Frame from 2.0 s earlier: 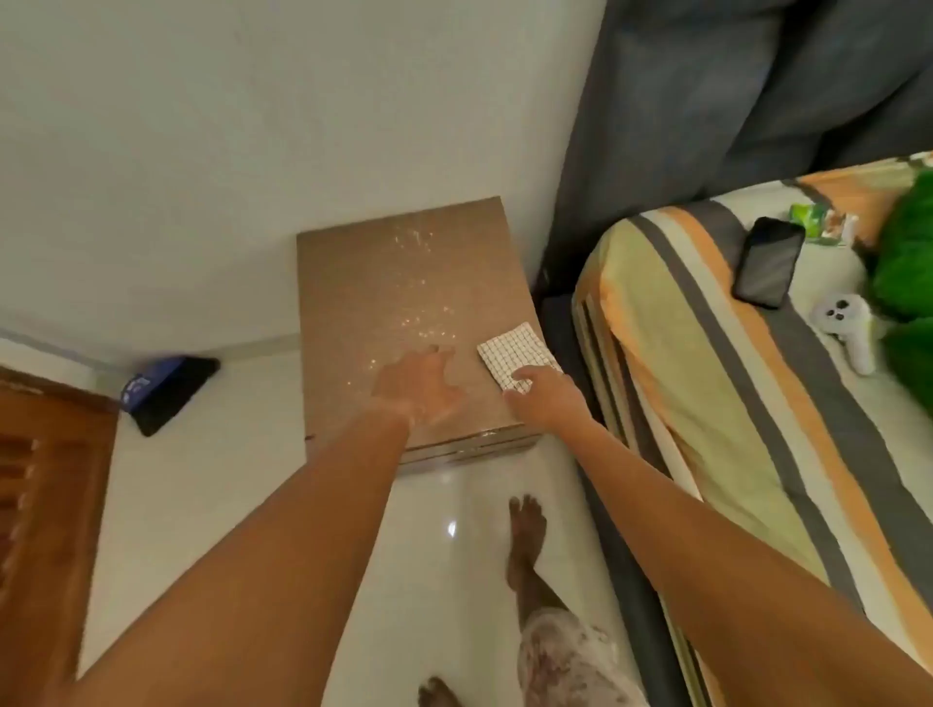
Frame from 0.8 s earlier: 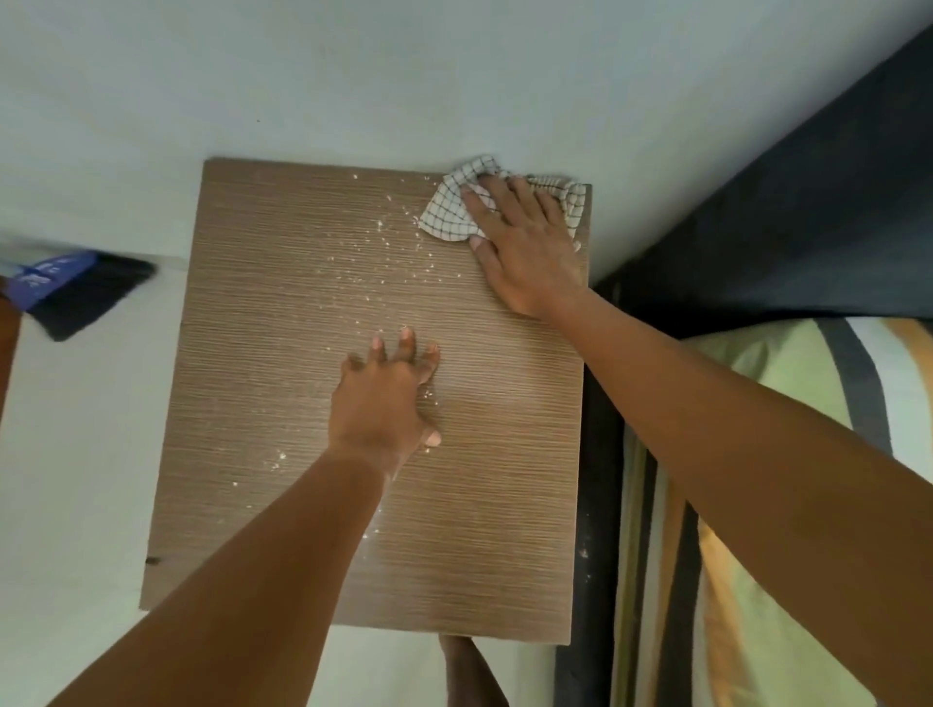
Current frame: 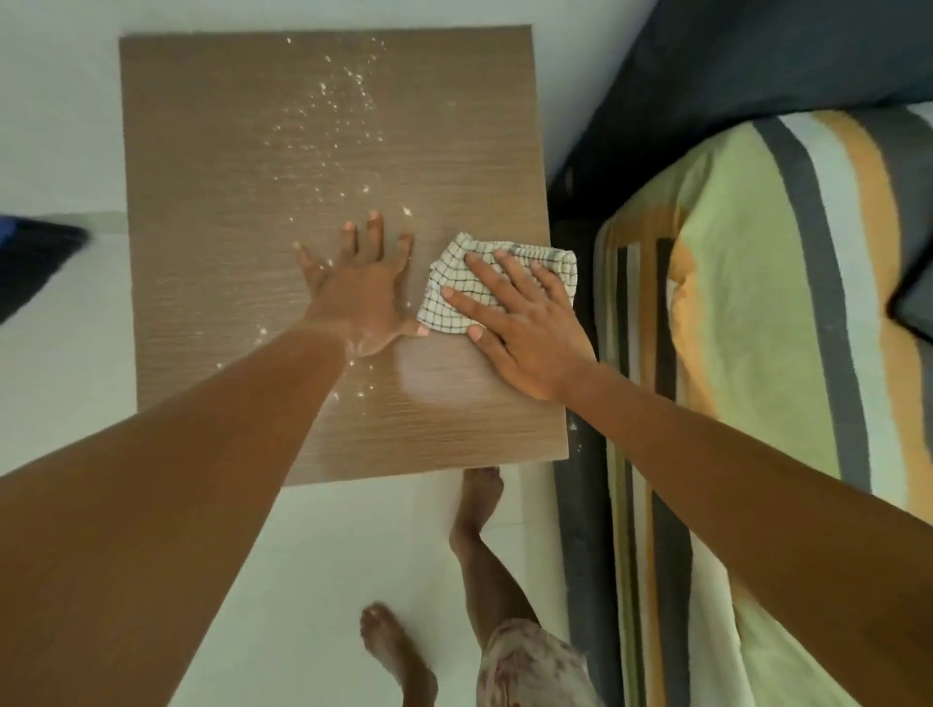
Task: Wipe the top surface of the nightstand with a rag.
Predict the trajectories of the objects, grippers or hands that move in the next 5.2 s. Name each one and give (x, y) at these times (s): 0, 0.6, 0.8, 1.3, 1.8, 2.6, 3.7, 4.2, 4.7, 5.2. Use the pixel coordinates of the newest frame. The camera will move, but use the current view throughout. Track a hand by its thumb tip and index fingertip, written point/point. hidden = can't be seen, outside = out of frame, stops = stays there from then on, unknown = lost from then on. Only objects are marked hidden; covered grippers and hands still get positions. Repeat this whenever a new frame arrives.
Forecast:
white checkered rag: (496, 283) (445, 489) (456, 457) (467, 57) (378, 40) (409, 334) (446, 328) (437, 62) (263, 53) (310, 229)
left hand: (430, 323)/(407, 226) (391, 503)/(388, 446) (370, 468)/(374, 420) (335, 247)/(329, 192) (341, 254)/(322, 173) (330, 395)/(319, 343) (335, 395)/(306, 349) (261, 227)/(231, 151) (258, 250)/(227, 153) (265, 285)/(235, 193)
right hand: (476, 323)/(452, 284) (460, 509)/(441, 484) (466, 449)/(448, 456) (485, 9)/(460, 26) (341, 49)/(335, 28) (382, 378)/(366, 343) (462, 302)/(436, 295) (427, 81)/(426, 47) (247, 75)/(229, 39) (295, 255)/(282, 216)

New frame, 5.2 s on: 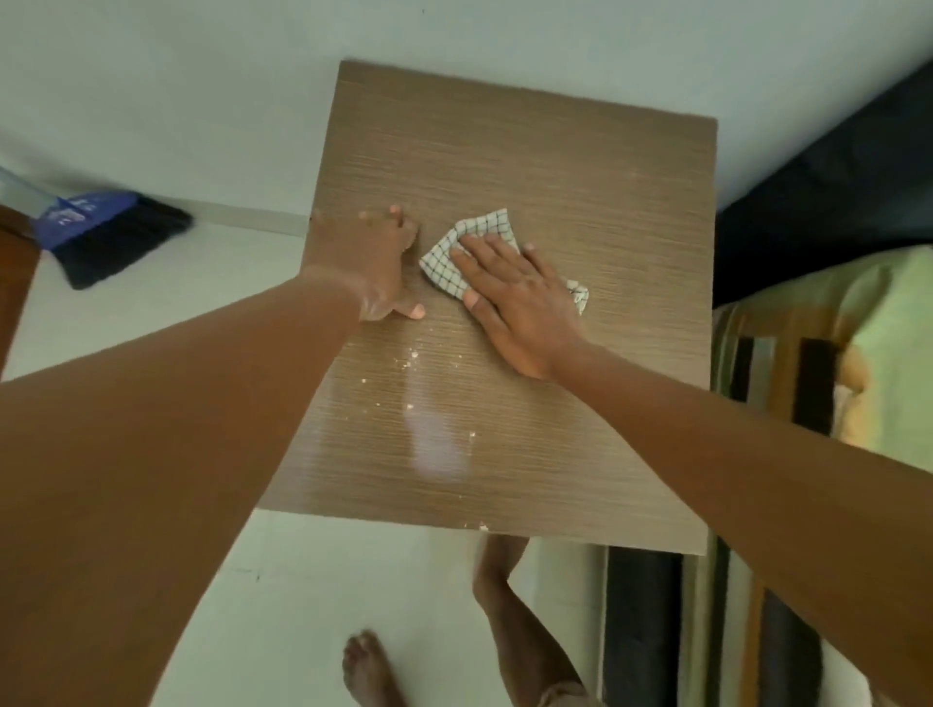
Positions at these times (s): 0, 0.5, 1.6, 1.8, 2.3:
white checkered rag: (488, 265) (451, 497) (481, 306) (492, 161) (399, 80)
left hand: (429, 310)/(417, 218) (366, 517)/(381, 419) (347, 416)/(363, 336) (353, 315)/(347, 236) (351, 303)/(336, 198)
right hand: (471, 288)/(459, 248) (436, 529)/(416, 484) (507, 276)/(477, 273) (516, 128)/(490, 132) (379, 87)/(367, 61)

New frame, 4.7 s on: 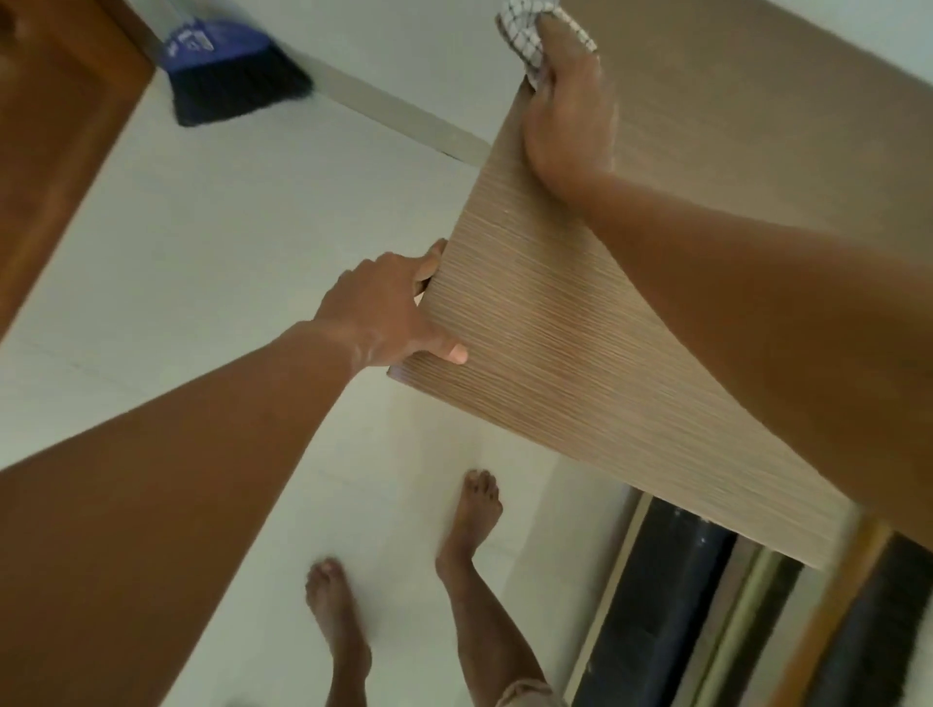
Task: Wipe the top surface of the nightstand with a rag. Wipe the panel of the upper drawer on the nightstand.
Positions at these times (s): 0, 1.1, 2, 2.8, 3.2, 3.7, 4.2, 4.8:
white checkered rag: (542, 39) (603, 517) (817, 544) (671, 521) (608, 487) (720, 582) (764, 572) (625, 495)
upper wooden drawer: (577, 451) (577, 451) (577, 451) (577, 451) (556, 450) (550, 476) stops
left hand: (467, 363)/(446, 243) (433, 466)/(447, 392) (544, 494)/(555, 433) (541, 470)/(548, 447) (524, 465)/(540, 449) (537, 499)/(529, 468) (523, 498)/(530, 468) (532, 493)/(530, 469)
right hand: (555, 82)/(545, 26) (617, 556)/(610, 508) (779, 551)/(808, 524) (632, 491)/(677, 501) (564, 469)/(554, 457) (684, 541)/(682, 528) (742, 582)/(772, 566) (646, 519)/(664, 500)

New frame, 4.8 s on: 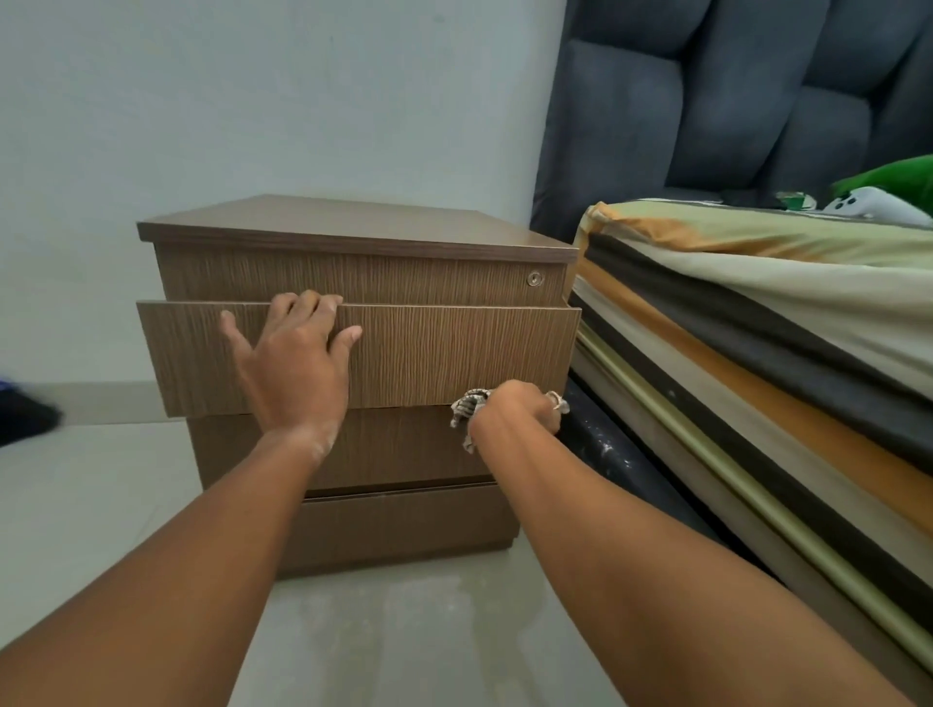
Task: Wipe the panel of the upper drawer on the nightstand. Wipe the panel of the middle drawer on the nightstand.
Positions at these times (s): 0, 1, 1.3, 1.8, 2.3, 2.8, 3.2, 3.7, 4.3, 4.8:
white checkered rag: (496, 411) (373, 336) (271, 323) (228, 333) (240, 359) (421, 381) (387, 314) (541, 343) (487, 398) (400, 430)
upper wooden drawer: (372, 357) (375, 353) (345, 356) (320, 356) (343, 354) (361, 352) stops
left hand: (352, 325)/(335, 304) (175, 304)/(146, 281) (115, 275)/(167, 310) (86, 279)/(159, 300) (161, 300)/(170, 301) (187, 306)/(182, 286) (286, 344)/(237, 289) (401, 374)/(396, 321) (324, 420)/(322, 407) (318, 417)/(325, 423)
right hand: (517, 392)/(527, 395) (317, 298)/(330, 298) (192, 302)/(216, 306) (212, 387)/(159, 340) (216, 425)/(153, 397) (389, 406)/(389, 359) (362, 342)/(345, 298) (544, 349)/(545, 326) (464, 406)/(478, 371) (358, 429)/(362, 411)

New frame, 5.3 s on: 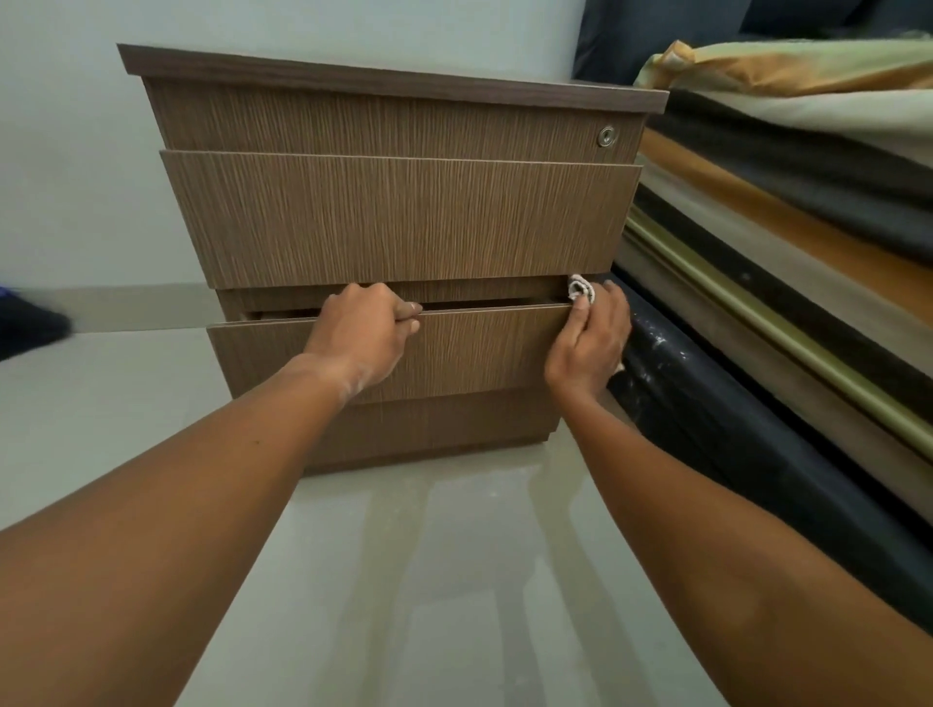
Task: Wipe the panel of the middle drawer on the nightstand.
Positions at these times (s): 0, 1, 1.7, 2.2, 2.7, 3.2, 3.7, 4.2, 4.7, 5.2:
white checkered rag: (586, 299) (625, 337) (452, 324) (317, 333) (266, 332) (425, 372) (336, 324) (372, 318) (564, 306) (564, 357)
middle wooden drawer: (415, 354) (420, 356) (431, 355) (444, 353) (435, 353) (433, 349) (416, 340) stops
left hand: (415, 315)/(416, 302) (419, 305)/(416, 301) (340, 331)/(344, 304) (224, 320)/(230, 326) (165, 295)/(180, 329) (259, 307)/(260, 303) (209, 311)/(215, 307) (232, 305)/(227, 297) (348, 290)/(345, 288) (386, 294)/(383, 288)
right hand: (585, 300)/(581, 295) (606, 338)/(633, 325) (398, 315)/(401, 301) (252, 332)/(252, 307) (236, 368)/(202, 353) (429, 400)/(387, 388) (294, 323)/(289, 290) (338, 330)/(330, 296) (545, 310)/(547, 289) (569, 357)/(582, 342)

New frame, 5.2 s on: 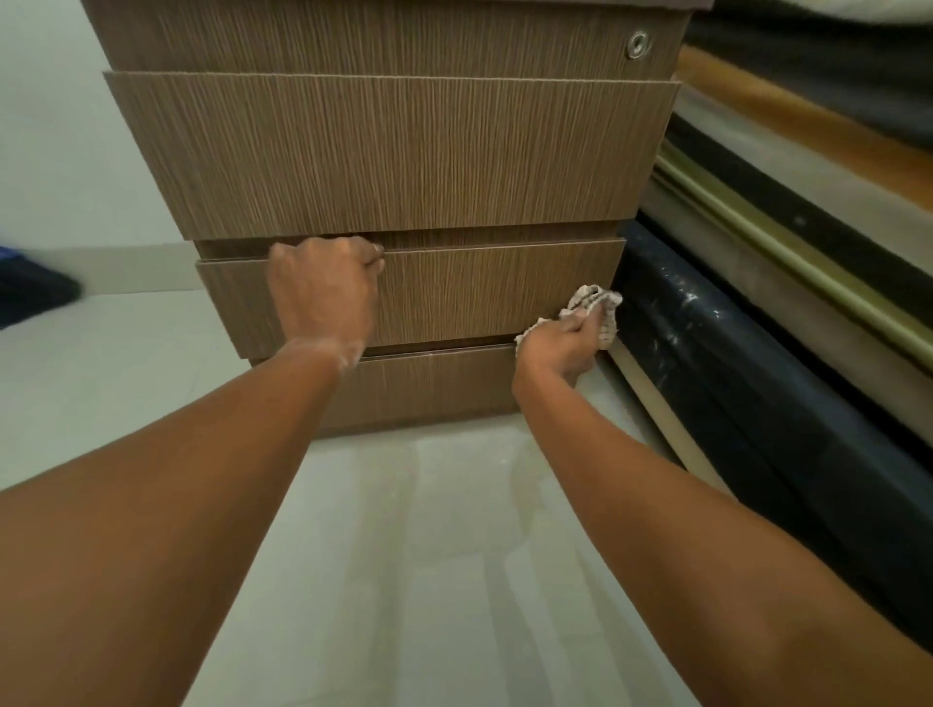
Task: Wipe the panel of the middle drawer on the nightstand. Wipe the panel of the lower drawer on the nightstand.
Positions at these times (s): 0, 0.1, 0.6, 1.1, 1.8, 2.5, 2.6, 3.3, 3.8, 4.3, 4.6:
white checkered rag: (580, 316) (532, 321) (463, 408) (457, 376) (578, 372) (543, 411) (560, 408) (581, 365) (606, 356) (583, 373) (591, 410)
lower wooden drawer: (423, 386) (423, 386) (428, 385) (428, 402) (419, 416) (423, 410) (423, 411) (418, 414) stops
left hand: (377, 245)/(376, 239) (377, 255)/(375, 246) (380, 361)/(374, 348) (388, 376)/(372, 389) (392, 380)/(375, 376) (397, 377)/(380, 374) (398, 377)/(383, 376) (395, 379)/(379, 381) (393, 379)/(382, 378) (358, 393)/(363, 384) (368, 379)/(365, 384)
right hand: (586, 315)/(601, 299) (528, 320)/(545, 302) (499, 388)/(477, 401) (449, 399)/(440, 363) (586, 376)/(604, 353) (555, 408)/(571, 416) (582, 404)/(582, 407) (583, 345)/(564, 355) (630, 358)/(610, 346) (629, 361)/(599, 359) (631, 421)/(619, 400)

